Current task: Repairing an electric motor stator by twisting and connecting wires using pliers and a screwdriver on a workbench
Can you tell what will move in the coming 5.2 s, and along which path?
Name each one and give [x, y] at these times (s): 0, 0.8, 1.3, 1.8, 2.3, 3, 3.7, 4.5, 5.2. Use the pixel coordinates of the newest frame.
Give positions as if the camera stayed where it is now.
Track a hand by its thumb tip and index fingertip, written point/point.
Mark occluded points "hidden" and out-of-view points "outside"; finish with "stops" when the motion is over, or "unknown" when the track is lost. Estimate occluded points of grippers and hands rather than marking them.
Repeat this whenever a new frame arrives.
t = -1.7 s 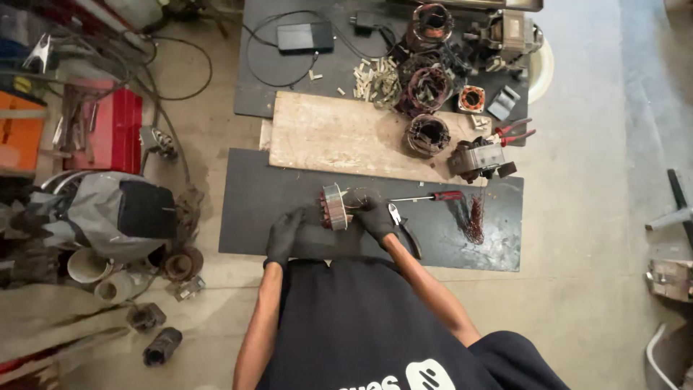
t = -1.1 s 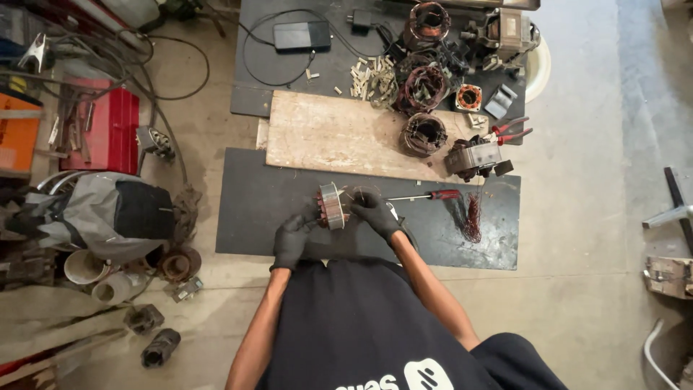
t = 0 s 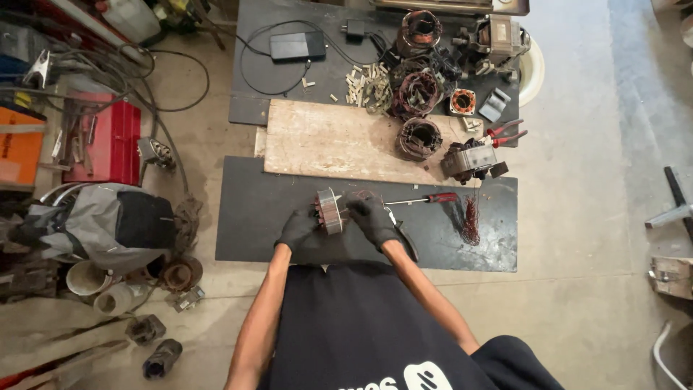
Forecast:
left hand: [325, 220]/[330, 212] [324, 229]/[321, 226] [317, 219]/[316, 215] [320, 215]/[324, 209] [311, 226]/[311, 224] [297, 218]/[305, 212] [320, 227]/[322, 222] [318, 212]/[317, 208] [307, 229]/[308, 219]
right hand: [344, 204]/[346, 197] [336, 214]/[335, 210] [333, 221]/[333, 212] [342, 215]/[341, 210] [344, 213]/[341, 209] [334, 212]/[335, 205] [336, 221]/[336, 217] [353, 203]/[351, 197] [340, 208]/[339, 202]

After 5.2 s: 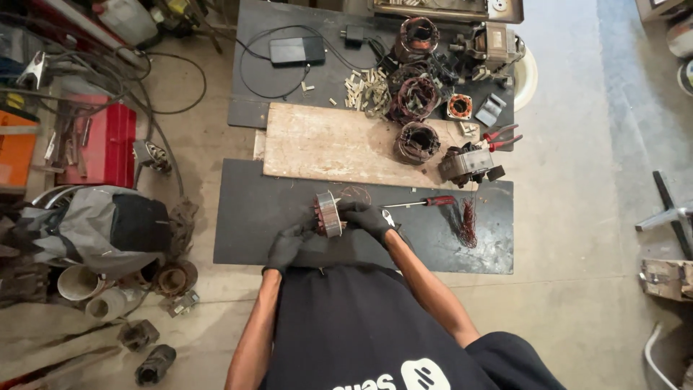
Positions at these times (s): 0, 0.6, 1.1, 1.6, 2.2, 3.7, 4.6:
left hand: [306, 236]/[307, 225] [328, 222]/[327, 217] [308, 222]/[305, 217] [323, 227]/[317, 224] [304, 229]/[309, 224] [325, 221]/[326, 218] [313, 225]/[314, 216]
right hand: [340, 214]/[339, 209] [344, 224]/[349, 216] [354, 224]/[356, 219] [346, 227]/[350, 222] [336, 222]/[341, 218] [348, 218]/[349, 215] [340, 216]/[342, 213]

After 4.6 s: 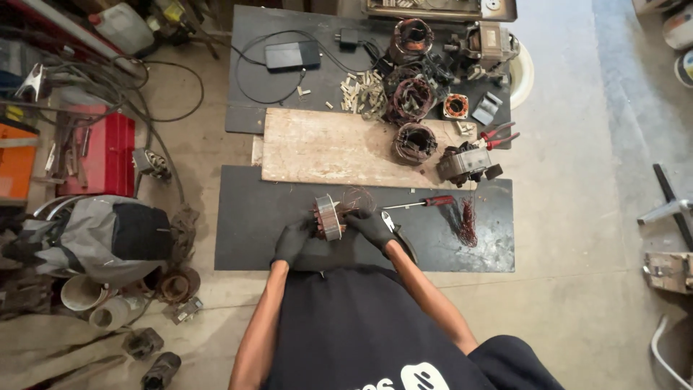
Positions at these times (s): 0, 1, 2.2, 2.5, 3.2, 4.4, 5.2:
left hand: [311, 227]/[311, 218] [321, 233]/[317, 230] [311, 240]/[310, 238] [317, 234]/[313, 235] [310, 228]/[307, 228] [323, 224]/[325, 218] [311, 238]/[309, 239]
right hand: [337, 218]/[338, 214] [333, 219]/[334, 215] [346, 221]/[346, 216] [328, 236]/[330, 214] [332, 235]/[331, 225] [349, 217]/[353, 219] [345, 207]/[349, 204]

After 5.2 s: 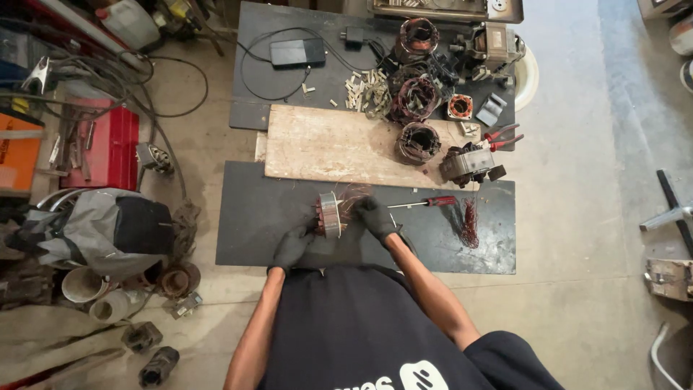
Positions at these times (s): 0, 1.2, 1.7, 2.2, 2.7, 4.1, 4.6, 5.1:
left hand: [314, 235]/[312, 237] [319, 217]/[322, 208] [312, 213]/[310, 209] [323, 229]/[314, 222] [319, 223]/[319, 217] [321, 216]/[326, 214] [315, 232]/[314, 225] [316, 228]/[313, 221]
right hand: [349, 205]/[352, 202] [339, 218]/[342, 212] [353, 215]/[357, 210] [341, 218]/[342, 215] [341, 219]/[342, 214] [348, 217]/[351, 217] [349, 216]/[354, 215] [347, 221]/[346, 218]

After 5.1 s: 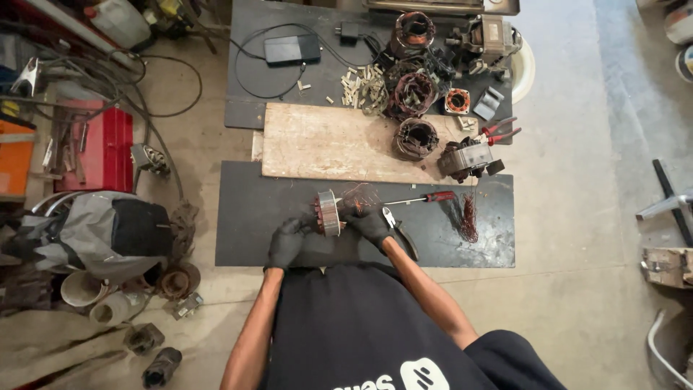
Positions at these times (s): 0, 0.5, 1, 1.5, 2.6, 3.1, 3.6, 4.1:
loose tangle of copper wire: [358, 200] [361, 202] [361, 200] [364, 200] [362, 203] [369, 200] [394, 224] [369, 267]
left hand: [312, 227]/[309, 219] [322, 216]/[323, 209] [315, 231]/[316, 229] [316, 221]/[317, 216] [317, 216]/[322, 214] [317, 212]/[321, 216] [320, 225]/[316, 206] [395, 281]/[417, 246]
right hand: [343, 219]/[343, 216] [340, 222]/[343, 221] [339, 212]/[342, 210] [347, 211]/[350, 206] [353, 237]/[364, 195] [357, 205]/[361, 190] [393, 223]/[406, 198] [359, 261]/[366, 244]

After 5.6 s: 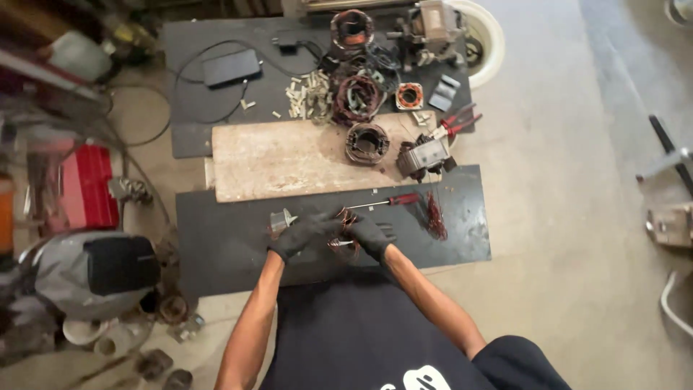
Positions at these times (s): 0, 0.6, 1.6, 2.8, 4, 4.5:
loose tangle of copper wire: [344, 225] [329, 225] [342, 207] [335, 228] [342, 218] [340, 206]
left hand: [343, 229]/[341, 203] [331, 221]/[325, 231] [357, 220]/[360, 212] [333, 193]/[332, 215] [337, 211]/[337, 188] [318, 195]/[324, 194]
right hand: [337, 223]/[336, 212] [339, 240]/[343, 230] [359, 206]/[367, 204] [359, 220]/[353, 227] [342, 200]/[343, 198] [343, 185]/[339, 194]

